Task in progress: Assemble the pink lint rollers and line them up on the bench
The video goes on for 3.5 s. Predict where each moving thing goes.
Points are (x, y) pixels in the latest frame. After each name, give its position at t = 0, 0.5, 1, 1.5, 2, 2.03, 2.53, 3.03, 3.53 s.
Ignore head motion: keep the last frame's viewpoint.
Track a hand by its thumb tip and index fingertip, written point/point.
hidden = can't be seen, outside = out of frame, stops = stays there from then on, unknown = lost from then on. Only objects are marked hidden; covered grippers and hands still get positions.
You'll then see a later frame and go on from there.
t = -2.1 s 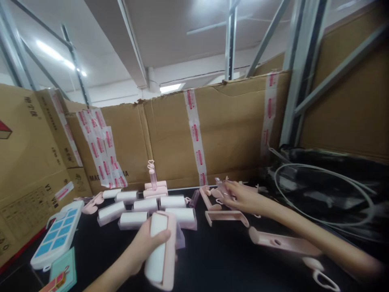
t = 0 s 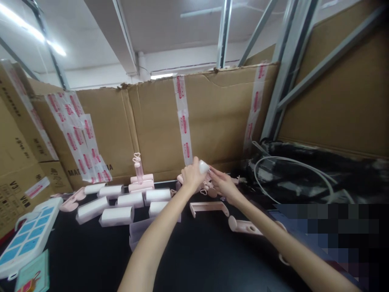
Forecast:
white lint roll: (202, 168) (171, 189) (153, 224) (139, 223) (141, 203) (138, 201) (152, 224) (117, 228) (108, 227)
translucent purple roller cover: (137, 234) (137, 234) (137, 234) (137, 234) (137, 234) (137, 234) (160, 236) (120, 237) (108, 236)
thin metal pry tool: (194, 181) (186, 189) (164, 226) (164, 219) hidden hidden hidden hidden hidden
pink roller bracket: (141, 186) (141, 186) (141, 186) (141, 186) (141, 186) (141, 186) (141, 186) (140, 179) (174, 236)
translucent purple handle: (139, 174) (139, 174) (139, 174) (139, 174) (139, 174) (139, 174) (139, 174) (140, 167) (177, 210)
pink heart-loop cap: (137, 161) (137, 161) (137, 161) (137, 161) (137, 161) (137, 161) (137, 161) (139, 154) (182, 193)
left hand: (208, 170)/(198, 162) (176, 191)/(170, 180) (154, 224)/(151, 206) (144, 226)/(140, 210) (148, 202)/(143, 187) (143, 199)/(139, 186) (157, 231)/(150, 210) (113, 240)/(120, 213) (182, 226)/(184, 209)
right hand: (209, 170)/(206, 168) (191, 192)/(183, 183) (167, 232)/(157, 218) (163, 220)/(158, 221) (150, 212)/(140, 200) (148, 221)/(138, 209) (163, 166)/(161, 163) (135, 161)/(138, 161) (180, 209)/(168, 190)

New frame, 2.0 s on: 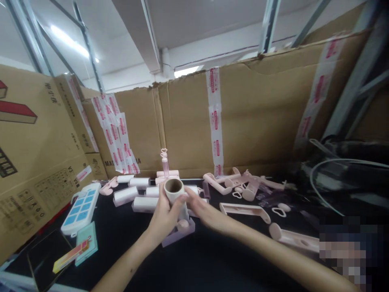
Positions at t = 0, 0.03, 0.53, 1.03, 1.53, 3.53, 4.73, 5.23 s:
white lint roll: (175, 195) (172, 193) (183, 216) (148, 216) (139, 213) stops
translucent purple roller cover: (179, 234) (179, 234) (192, 229) (151, 223) (140, 221) stops
white lint roll: hidden hidden hidden hidden (200, 239) hidden (203, 235) (186, 235)
translucent purple roller cover: hidden hidden hidden hidden hidden hidden (182, 231) (198, 228)
pink roller bracket: (167, 179) (167, 179) (167, 179) (167, 174) (205, 233) hidden (211, 220) (196, 226)
translucent purple handle: (166, 168) (166, 168) (166, 168) (167, 163) (209, 208) (185, 231) (228, 209) (236, 194)
pink heart-loop cap: (165, 156) (165, 156) (165, 156) (167, 151) (217, 190) hidden hidden hidden
left hand: (182, 194)/(175, 181) (178, 191)/(172, 179) (188, 224)/(180, 204) (145, 226)/(150, 203) (217, 223)/(219, 206) (189, 230)/(187, 232) (198, 263)/(183, 202) unknown
right hand: (185, 203)/(173, 192) (183, 211)/(170, 200) (195, 162)/(191, 159) (164, 156)/(166, 157) (218, 204)/(201, 185) (251, 173)/(238, 173) (248, 189)/(233, 196) unknown

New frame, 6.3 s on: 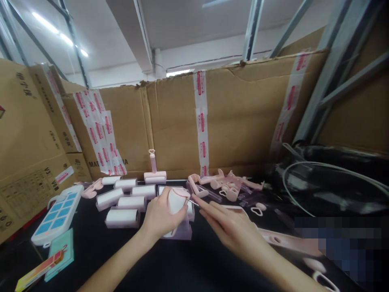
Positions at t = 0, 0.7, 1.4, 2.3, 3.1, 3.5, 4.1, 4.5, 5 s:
thin metal pry tool: (194, 203) (232, 163) (242, 162) (200, 183) (180, 207) (180, 209) (175, 222) (196, 188) hidden
white lint roll: (176, 204) (216, 174) (216, 176) (188, 178) (166, 202) (166, 202) (162, 219) (163, 206) (173, 196)
pink roller bracket: (184, 197) (224, 172) (230, 174) hidden hidden hidden hidden hidden hidden
left hand: (185, 203)/(178, 196) (225, 175)/(210, 168) (226, 169)/(214, 164) (193, 179)/(186, 171) (171, 205)/(165, 194) (169, 205)/(164, 195) (159, 225)/(159, 209) (171, 212)/(165, 199) (189, 195)/(177, 181)
right hand: (207, 213)/(192, 195) (230, 170)/(223, 165) (235, 167)/(231, 171) (209, 192)/(202, 184) (192, 216)/(185, 210) (191, 218)/(185, 211) (189, 229)/(180, 224) (198, 196)/(191, 195) (188, 186)/(174, 178)

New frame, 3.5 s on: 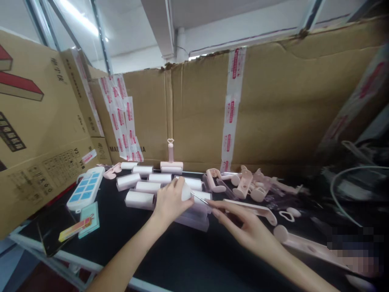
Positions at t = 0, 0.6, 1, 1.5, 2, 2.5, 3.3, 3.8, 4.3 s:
thin metal pry tool: (201, 200) (194, 212) (222, 181) hidden hidden hidden hidden hidden hidden
white lint roll: (185, 192) (180, 207) (183, 195) (197, 186) (200, 198) (193, 204) (177, 192) stops
translucent purple roller cover: (193, 219) (193, 219) (193, 219) (193, 219) (193, 219) (195, 211) (174, 199) stops
translucent purple handle: (171, 153) (171, 153) (171, 153) (171, 153) (171, 153) (172, 154) (218, 188) (202, 204) (203, 203)
pink heart-loop cap: (170, 142) (170, 142) (170, 142) (170, 142) (170, 142) (171, 142) (274, 186) (232, 213) (231, 208)
pink roller bracket: (171, 165) (171, 165) (171, 165) (171, 165) (171, 165) (173, 164) (222, 254) hidden hidden
translucent purple roller cover: (171, 170) (171, 170) (171, 170) (171, 170) (171, 170) (173, 169) (213, 260) hidden hidden
left hand: (188, 195)/(183, 185) (177, 213)/(177, 197) (192, 201)/(186, 188) (215, 188)/(201, 172) (209, 209)/(200, 191) (198, 218)/(201, 197) (199, 188)/(204, 194) (215, 223)/(216, 210) (196, 193)/(202, 191)
right hand: (214, 210)/(206, 203) (211, 221)/(200, 214) (225, 190)/(216, 188) (215, 178)/(197, 169) (224, 165)/(214, 170) (172, 150)/(175, 150) (225, 187)/(216, 181) (209, 207)/(208, 196) (204, 206)/(202, 191)

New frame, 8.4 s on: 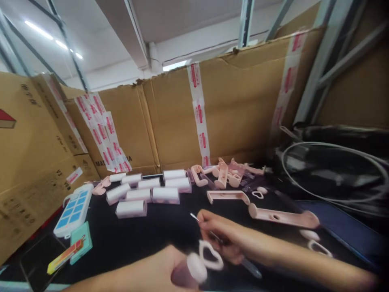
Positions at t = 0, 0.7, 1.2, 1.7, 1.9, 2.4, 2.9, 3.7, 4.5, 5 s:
thin metal pry tool: (222, 242) hidden hidden hidden hidden hidden hidden (196, 219) hidden hidden
translucent purple handle: (182, 274) (183, 283) (182, 250) (180, 218) (199, 192) (210, 171) hidden hidden hidden hidden
pink heart-loop cap: (205, 260) (200, 282) hidden hidden hidden hidden hidden hidden hidden hidden
pink roller bracket: hidden hidden hidden hidden hidden (268, 192) (261, 179) (179, 194) (191, 213) (214, 189)
white lint roll: hidden hidden hidden hidden hidden (269, 202) (256, 186) (168, 204) (183, 218) (201, 189)
translucent purple roller cover: hidden hidden hidden hidden hidden (270, 204) (256, 189) (169, 207) (183, 225) (178, 212)
left hand: outside (169, 277)/(174, 270) (161, 207)/(162, 216) (184, 210)/(190, 207) (196, 196)/(202, 192) (212, 178)/(212, 164) (198, 248)/(195, 209) (177, 211)/(167, 194) (185, 213)/(182, 200) (181, 219)/(171, 200)
right hand: (199, 222)/(207, 232) outside/(204, 277) unknown

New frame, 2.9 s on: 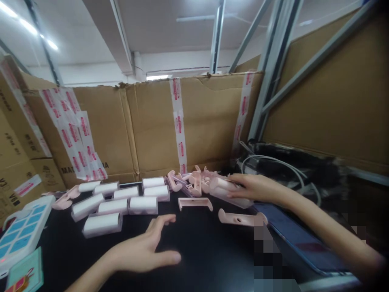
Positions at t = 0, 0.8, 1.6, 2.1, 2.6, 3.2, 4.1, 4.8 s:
thin metal pry tool: hidden (173, 229) hidden hidden hidden (164, 216) (189, 172) (204, 165)
pink roller bracket: (226, 185) (157, 203) (168, 222) (190, 196) (168, 228) (150, 206) (182, 170) hidden
white lint roll: (222, 191) (145, 214) (159, 229) (178, 196) (158, 238) (145, 222) (176, 172) (184, 160)
translucent purple roller cover: (223, 194) (145, 218) (160, 236) (155, 221) (166, 217) stops
left hand: (174, 261)/(172, 218) (155, 222)/(144, 203) (162, 224)/(159, 209) (158, 229)/(148, 209) (170, 239)/(164, 218) (154, 222)/(151, 210) (184, 175)/(174, 168) (194, 158)/(182, 152)
right hand: (228, 194)/(226, 184) (171, 209)/(169, 208) (165, 224)/(170, 218) (189, 185)/(184, 185) (170, 223)/(169, 217) (174, 222)/(163, 215) (190, 175)/(186, 163) (203, 164)/(202, 162)

